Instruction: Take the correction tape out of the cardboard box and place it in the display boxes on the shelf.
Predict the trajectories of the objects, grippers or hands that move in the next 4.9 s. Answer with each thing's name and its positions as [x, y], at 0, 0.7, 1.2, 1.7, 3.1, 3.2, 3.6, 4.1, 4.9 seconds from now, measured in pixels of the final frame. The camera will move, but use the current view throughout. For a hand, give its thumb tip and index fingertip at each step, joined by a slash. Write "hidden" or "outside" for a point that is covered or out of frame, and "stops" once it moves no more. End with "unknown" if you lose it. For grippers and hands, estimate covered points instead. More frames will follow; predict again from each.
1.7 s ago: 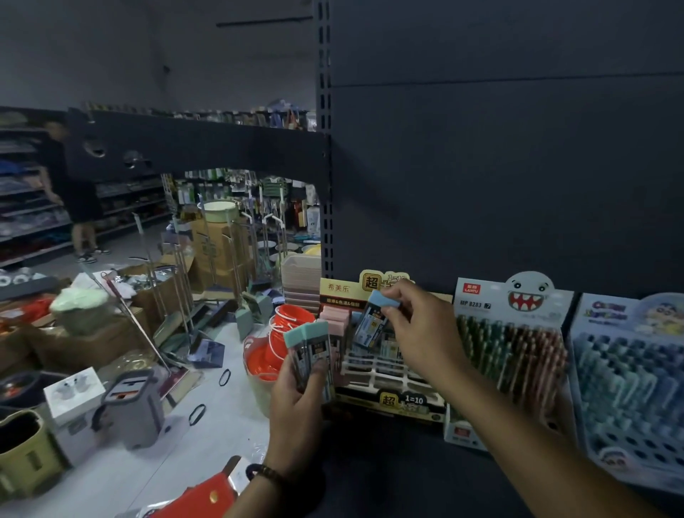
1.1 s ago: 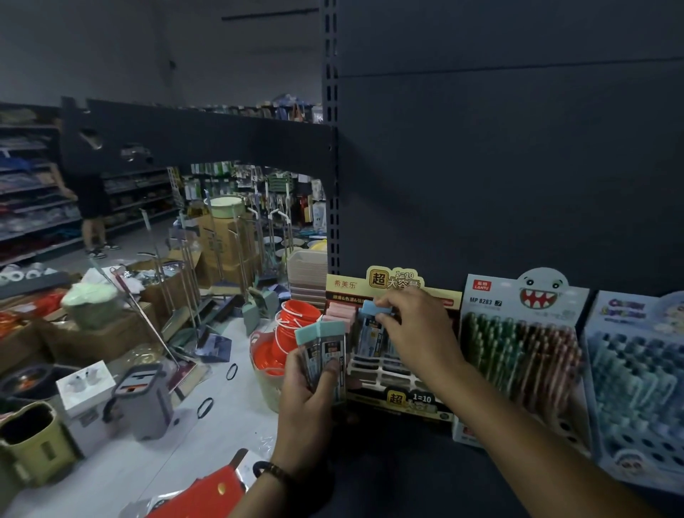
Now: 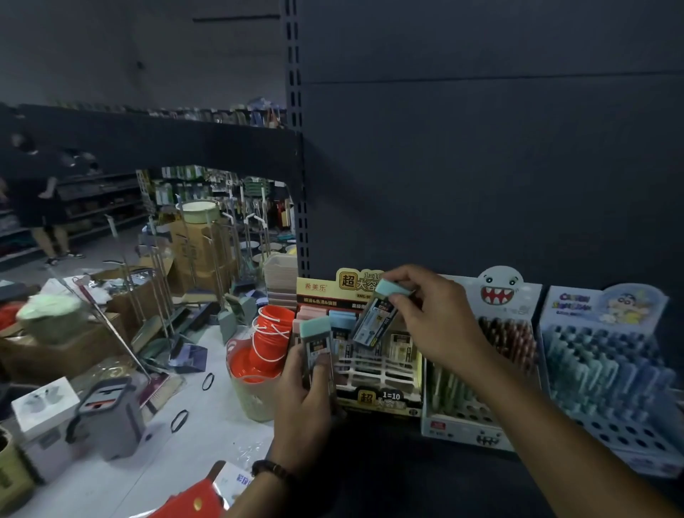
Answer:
teal-capped correction tape pack: [377, 315] [371, 331] [367, 338] hidden hidden hidden hidden hidden hidden
teal-capped correction tape pack: [317, 346] [319, 351] [327, 351] [348, 356] [367, 346] stops
left hand: [322, 352]/[325, 335] [323, 359]/[322, 345] [325, 362]/[328, 339] [344, 365]/[338, 343] [363, 395]/[368, 381] [398, 401]/[405, 396] outside unknown
right hand: [392, 295]/[381, 279] [382, 317]/[371, 308] [385, 324]/[370, 321] [353, 334]/[342, 315] [425, 336]/[419, 329] [481, 373]/[477, 370] outside unknown

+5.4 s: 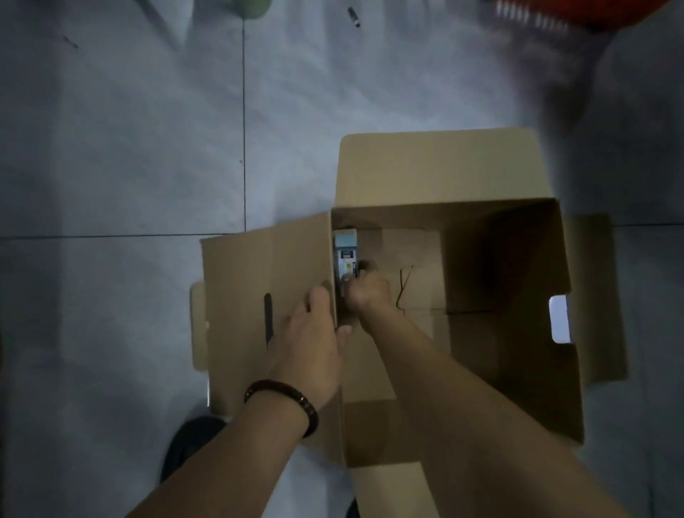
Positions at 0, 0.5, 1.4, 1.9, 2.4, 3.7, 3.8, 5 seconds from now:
teal-capped correction tape pack: [346, 262] [359, 277] hidden hidden hidden hidden hidden hidden
left hand: [347, 322]/[333, 313] [320, 311]/[318, 318] unknown
right hand: [345, 273]/[352, 270] [355, 281]/[352, 285] unknown

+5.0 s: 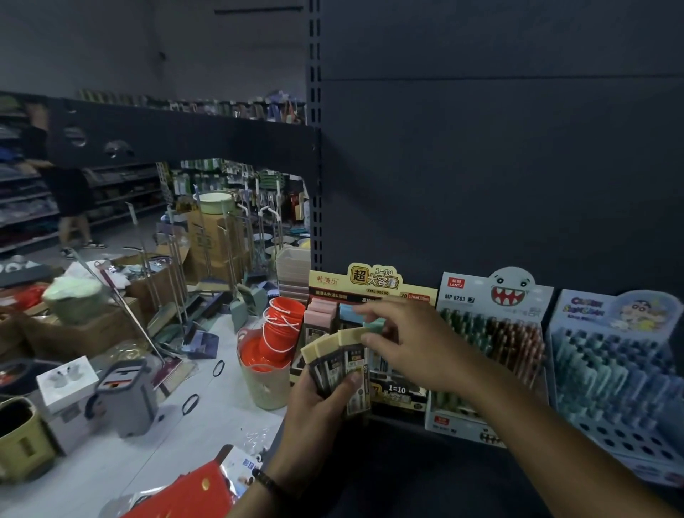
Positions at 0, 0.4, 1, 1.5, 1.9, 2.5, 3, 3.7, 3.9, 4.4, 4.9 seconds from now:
yellow-capped correction tape pack: [356, 367] [381, 353] [414, 331] [415, 334] [407, 343] hidden hidden hidden hidden hidden hidden
yellow-capped correction tape pack: [333, 367] [337, 369] [360, 372] [364, 375] [363, 376] [395, 362] [415, 332] [412, 340] [407, 343] hidden hidden
yellow-capped correction tape pack: [317, 372] [321, 369] [339, 370] [339, 370] [340, 370] [369, 355] [366, 366] [370, 368] [371, 369] [383, 364] [415, 340]
left hand: [355, 374]/[350, 352] [347, 374]/[350, 352] [361, 380]/[363, 354] [362, 381]/[361, 356] [362, 380]/[361, 356] [387, 366]/[392, 345] [367, 369]/[377, 354] [371, 370]/[373, 361] [374, 369]/[375, 362] [376, 374]/[381, 352] [381, 391]/[390, 366]
right hand: [360, 332]/[349, 308] [394, 325]/[385, 317] [425, 310]/[419, 301] [424, 311]/[418, 303] [417, 321]/[412, 321] [406, 338]/[397, 326] [429, 312]/[424, 302] [426, 314]/[419, 308] [420, 321]/[413, 313] [391, 334]/[387, 316] [423, 319]/[413, 302]

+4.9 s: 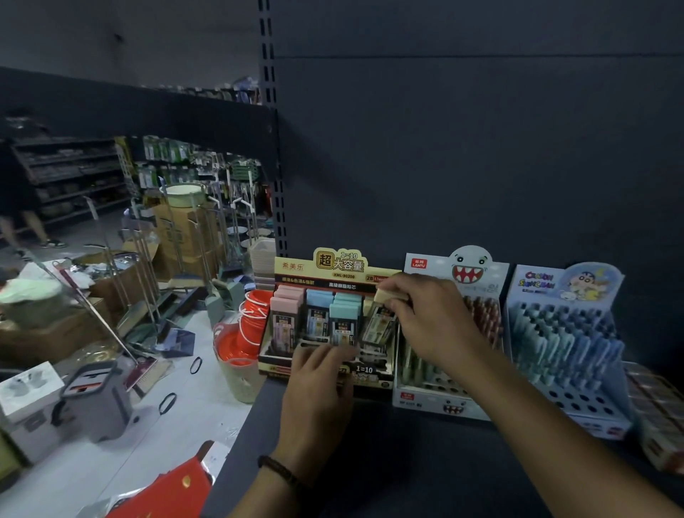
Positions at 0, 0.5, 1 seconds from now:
yellow-capped correction tape pack: [381, 319] [374, 331] [372, 333]
right hand: [388, 298]/[378, 283] [372, 313]/[367, 297] [388, 322]/[380, 315]

